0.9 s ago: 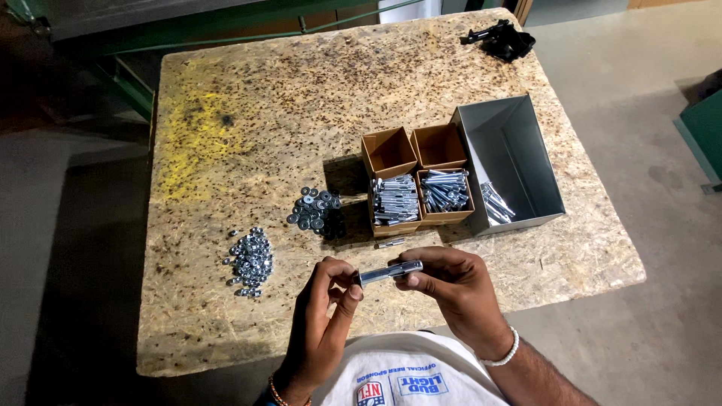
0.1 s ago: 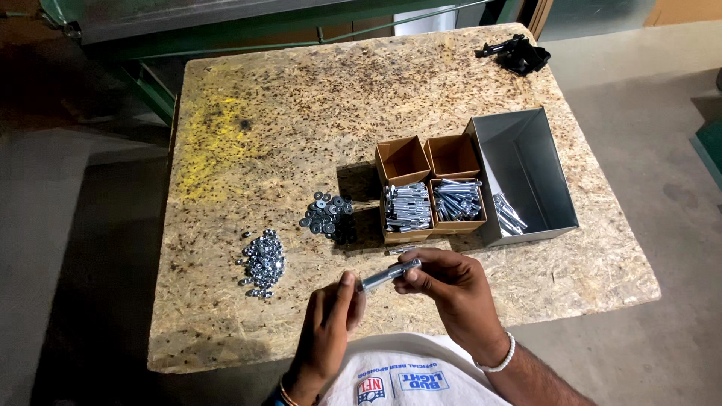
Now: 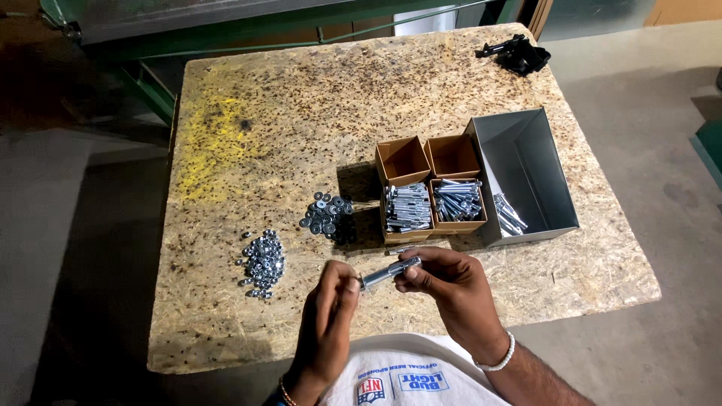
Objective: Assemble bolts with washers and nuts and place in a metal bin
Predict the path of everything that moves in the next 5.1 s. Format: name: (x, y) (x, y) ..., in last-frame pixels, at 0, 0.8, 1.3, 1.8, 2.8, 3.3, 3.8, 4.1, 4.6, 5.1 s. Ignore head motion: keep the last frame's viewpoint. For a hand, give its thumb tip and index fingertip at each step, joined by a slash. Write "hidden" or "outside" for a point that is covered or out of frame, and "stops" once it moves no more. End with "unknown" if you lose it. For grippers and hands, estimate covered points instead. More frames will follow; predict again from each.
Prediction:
silver sleeve bolt with washer and nut: (389, 273) (385, 263) (383, 254) (382, 252) (384, 258) (383, 258) (383, 259) (385, 256) (389, 257) (398, 260)
left hand: (352, 283)/(361, 295) (354, 278)/(352, 297) (354, 269)/(355, 279) (354, 265)/(351, 287) (356, 279)/(357, 272) (357, 280)/(356, 270) (355, 279)/(356, 270) (356, 270)/(357, 289) (361, 274)/(364, 273) (382, 285)/(374, 271)
right hand: (408, 273)/(403, 256) (404, 266)/(399, 250) (402, 257)/(398, 244) (401, 256)/(397, 243) (401, 260)/(399, 247) (402, 261)/(399, 247) (402, 261)/(399, 248) (403, 258)/(401, 247) (407, 259)/(401, 241) (422, 248)/(413, 246)

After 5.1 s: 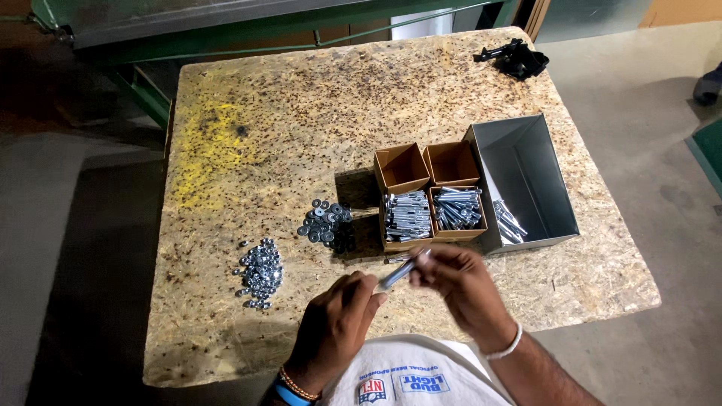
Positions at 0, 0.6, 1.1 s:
silver sleeve bolt with washer and nut: (400, 272) (516, 212) hidden
right hand: (424, 260)/(415, 257) (530, 213)/(531, 205) (481, 203)/(481, 188)

